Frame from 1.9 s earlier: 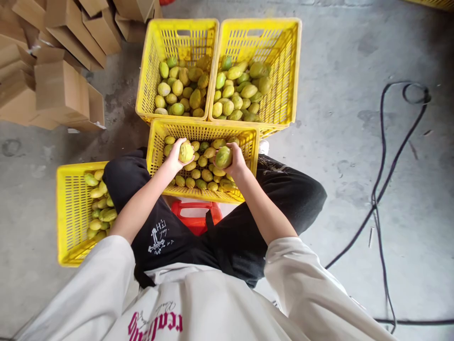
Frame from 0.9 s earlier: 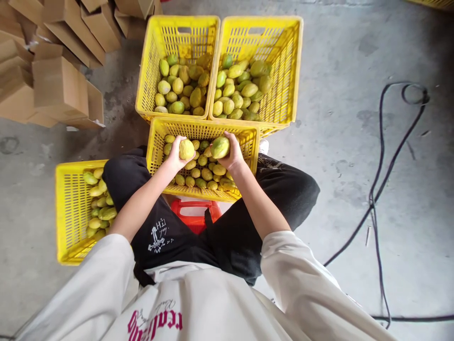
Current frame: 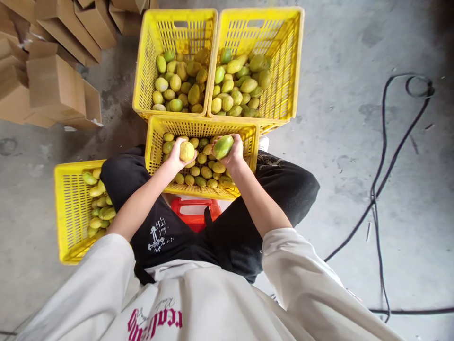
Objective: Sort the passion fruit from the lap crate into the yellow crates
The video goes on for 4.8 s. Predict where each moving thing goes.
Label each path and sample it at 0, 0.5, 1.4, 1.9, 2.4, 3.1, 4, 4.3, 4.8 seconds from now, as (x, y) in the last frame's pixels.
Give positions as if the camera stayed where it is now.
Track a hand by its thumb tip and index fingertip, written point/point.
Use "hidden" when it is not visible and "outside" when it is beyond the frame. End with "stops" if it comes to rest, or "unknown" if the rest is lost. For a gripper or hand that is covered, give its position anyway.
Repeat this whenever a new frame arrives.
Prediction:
right hand: (229, 120)/(221, 136) (225, 121)/(219, 134) (230, 130)/(221, 136) (227, 128)/(220, 137) (224, 126)/(223, 134) unknown

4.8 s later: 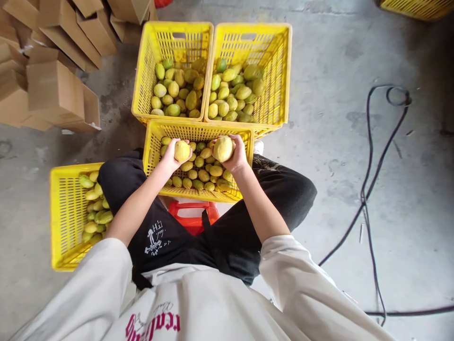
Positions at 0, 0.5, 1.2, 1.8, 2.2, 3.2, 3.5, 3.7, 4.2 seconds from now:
green-yellow passion fruit: (223, 149) (222, 149) (229, 143) (227, 139) (228, 140) (227, 138) (228, 142) stops
left hand: (180, 137)/(183, 137) (180, 142)/(177, 145) (185, 137)/(180, 142) (180, 125)/(180, 137) (176, 128)/(179, 137) (179, 131)/(183, 133) (178, 135)/(183, 135) (180, 132)/(183, 136) (182, 132)/(184, 138)
right hand: (226, 121)/(222, 135) (224, 124)/(221, 138) (229, 119)/(230, 132) (228, 116)/(229, 128) (230, 116)/(229, 129) (230, 112)/(223, 128) (229, 114)/(224, 132) (232, 116)/(227, 132) (229, 120)/(227, 134)

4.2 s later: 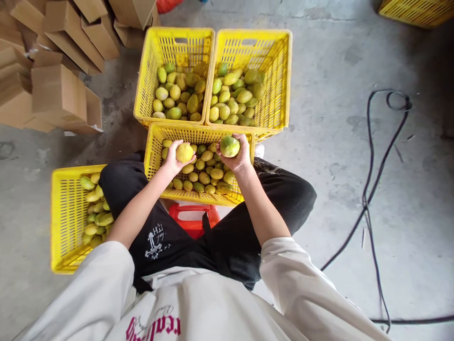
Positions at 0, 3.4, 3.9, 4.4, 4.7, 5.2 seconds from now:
left hand: (183, 136)/(185, 141) (191, 156)/(193, 152) (187, 182)/(190, 177) (177, 185)/(177, 182) (209, 157)/(210, 150) (215, 155)/(218, 147)

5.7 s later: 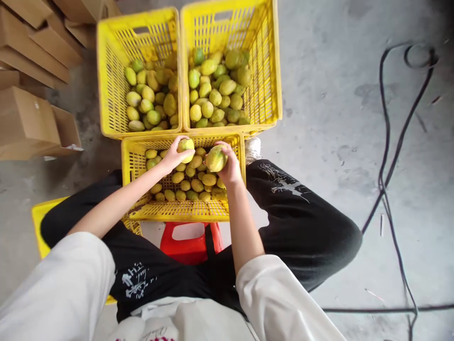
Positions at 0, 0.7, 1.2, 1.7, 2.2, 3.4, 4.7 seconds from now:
pale yellow passion fruit: (186, 150) (154, 167) (159, 161) (162, 165) (165, 168) stops
blotchy green-yellow passion fruit: (216, 159) (200, 157) (197, 150) (201, 153) (205, 155) (210, 151) (205, 154)
left hand: (195, 150)/(187, 141) (149, 137)/(154, 152) (155, 132)/(160, 147) (160, 140)/(162, 152) (165, 150)/(162, 156) stops
right hand: (216, 145)/(214, 145) (188, 127)/(191, 141) (190, 129)/(196, 134) (192, 133)/(196, 133) (194, 121)/(198, 139) (201, 127)/(202, 136) (197, 128)/(201, 138)

